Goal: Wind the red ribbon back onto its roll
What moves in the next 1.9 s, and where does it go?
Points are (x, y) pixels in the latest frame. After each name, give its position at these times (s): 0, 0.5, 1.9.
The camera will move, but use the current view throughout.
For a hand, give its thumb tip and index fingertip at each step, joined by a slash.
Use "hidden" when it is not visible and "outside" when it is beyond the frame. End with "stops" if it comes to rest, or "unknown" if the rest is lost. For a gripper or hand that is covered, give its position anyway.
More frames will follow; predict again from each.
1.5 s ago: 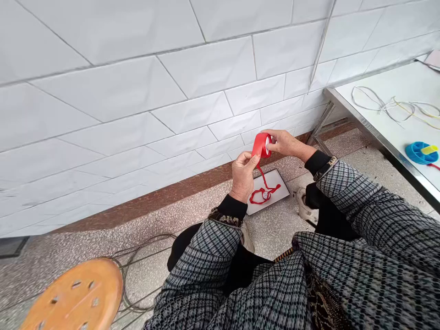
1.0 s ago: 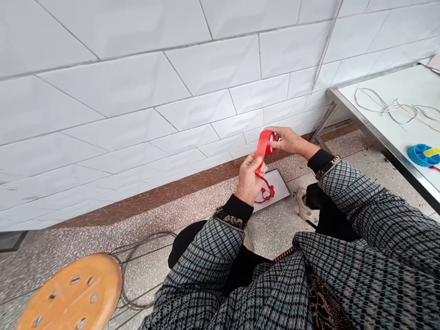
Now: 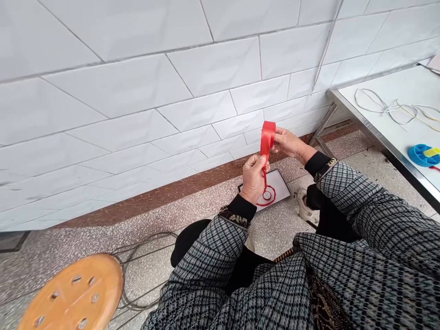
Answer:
red ribbon roll: (268, 136) (266, 141) (260, 145)
left hand: (268, 154)/(260, 168) (271, 157)/(269, 170) (265, 157)/(257, 148)
right hand: (262, 137)/(266, 136) (264, 144)/(265, 141) (256, 149)/(254, 150)

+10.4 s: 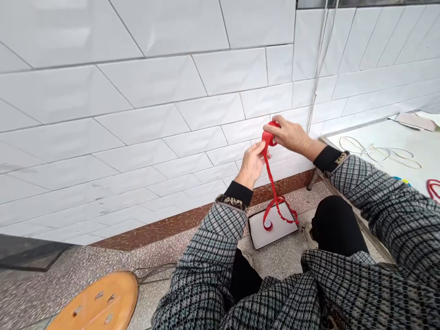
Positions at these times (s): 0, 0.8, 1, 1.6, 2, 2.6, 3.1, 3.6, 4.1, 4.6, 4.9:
red ribbon roll: (271, 134) (266, 167) (269, 165) (271, 165) (270, 166) (271, 167) (271, 170) (268, 171) (271, 165) stops
left hand: (268, 136)/(264, 145) (264, 166)/(261, 175) (268, 168)/(266, 176) (271, 171)/(271, 177) (269, 173)/(266, 177) (271, 175)/(267, 171) (272, 178)/(268, 171) (270, 174)/(266, 173) (270, 172)/(266, 179) stops
right hand: (275, 134)/(262, 130) (268, 169)/(262, 162) (271, 168)/(266, 160) (269, 167)/(269, 165) (267, 167)/(268, 169) (268, 169)/(266, 171) (266, 172)/(263, 175) (267, 173)/(265, 166) (272, 167)/(270, 164) (269, 170)/(269, 169) (268, 171)/(268, 171)

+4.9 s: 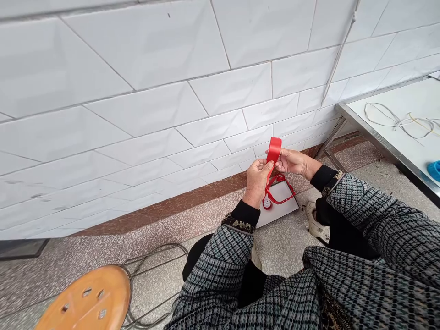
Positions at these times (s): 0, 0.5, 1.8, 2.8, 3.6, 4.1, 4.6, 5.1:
left hand: (276, 159)/(268, 163) (279, 162)/(270, 156) (276, 159)/(274, 167) (279, 165)/(271, 156) (276, 160)/(270, 167) (279, 163)/(275, 169) (279, 161)/(274, 172) (278, 167)/(273, 156)
right hand: (270, 153)/(270, 154) (269, 156)/(265, 159) (271, 152)/(272, 153) (270, 157)/(267, 159) (275, 148)/(274, 142) (273, 153)/(272, 154) (271, 151)/(270, 155) (271, 155)/(268, 159)

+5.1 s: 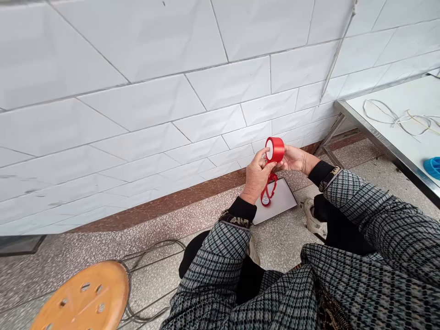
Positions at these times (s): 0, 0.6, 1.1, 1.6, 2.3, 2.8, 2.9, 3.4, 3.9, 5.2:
left hand: (276, 163)/(271, 152) (274, 160)/(269, 154) (272, 157)/(261, 167) (276, 158)/(271, 165) (276, 157)/(271, 164) (277, 162)/(271, 152) (276, 163)/(272, 152) (277, 163)/(270, 156) (276, 157)/(270, 165) (276, 161)/(269, 155)
right hand: (269, 151)/(266, 155) (270, 154)/(266, 143) (279, 146)/(273, 134) (271, 147)/(270, 143) (270, 147)/(271, 148) (268, 149)/(272, 153) (268, 149)/(272, 154) (270, 157)/(268, 145) (271, 144)/(273, 143) (265, 154)/(265, 156)

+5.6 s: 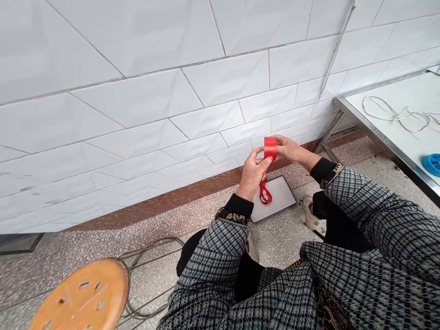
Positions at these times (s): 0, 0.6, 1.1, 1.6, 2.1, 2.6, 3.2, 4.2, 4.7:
red ribbon roll: (270, 148) (274, 147) (276, 157) (277, 163) (288, 143) (286, 135) (276, 139) (267, 144) (269, 153)
left hand: (275, 157)/(267, 150) (273, 155)/(267, 151) (250, 145)/(247, 155) (242, 145)/(239, 153) (260, 160)/(255, 160) (280, 158)/(272, 164) (279, 151)/(272, 156) (275, 155)/(266, 146) (274, 164)/(268, 154)
right hand: (266, 150)/(266, 143) (274, 149)/(269, 140) (279, 159)/(274, 153) (280, 165)/(274, 163) (287, 146)/(282, 141) (281, 135)/(281, 134) (273, 131)/(269, 138) (260, 140)/(261, 146) (269, 154)/(265, 145)

